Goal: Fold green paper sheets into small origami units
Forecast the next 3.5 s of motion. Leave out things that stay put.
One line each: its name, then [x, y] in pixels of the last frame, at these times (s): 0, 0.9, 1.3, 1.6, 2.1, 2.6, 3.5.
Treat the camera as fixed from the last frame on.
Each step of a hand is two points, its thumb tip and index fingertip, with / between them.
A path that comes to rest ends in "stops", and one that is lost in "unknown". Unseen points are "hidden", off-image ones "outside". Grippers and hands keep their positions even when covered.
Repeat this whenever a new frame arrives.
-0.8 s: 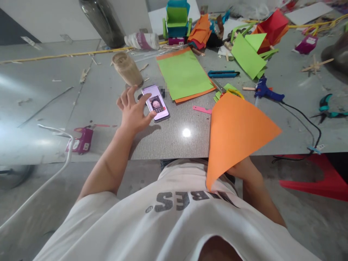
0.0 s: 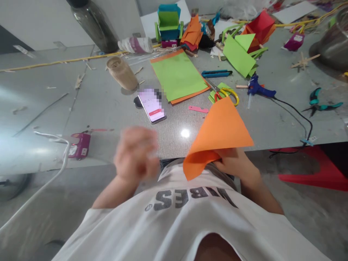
orange paper sheet: [219, 136] [191, 130] [194, 129] [193, 129] [189, 145] [195, 140] [191, 101]
left hand: [145, 136]/[151, 131] [182, 144]/[187, 140] [177, 136]/[182, 133] [175, 136]/[177, 127] [171, 171]/[170, 173] [191, 148]/[185, 145] [184, 111]/[173, 118]
right hand: [215, 154]/[205, 150] [220, 146]/[212, 150] [191, 131]/[184, 134] [182, 126]/[176, 127] [178, 143]/[171, 146] [182, 128]/[175, 130] [191, 103]/[198, 96]

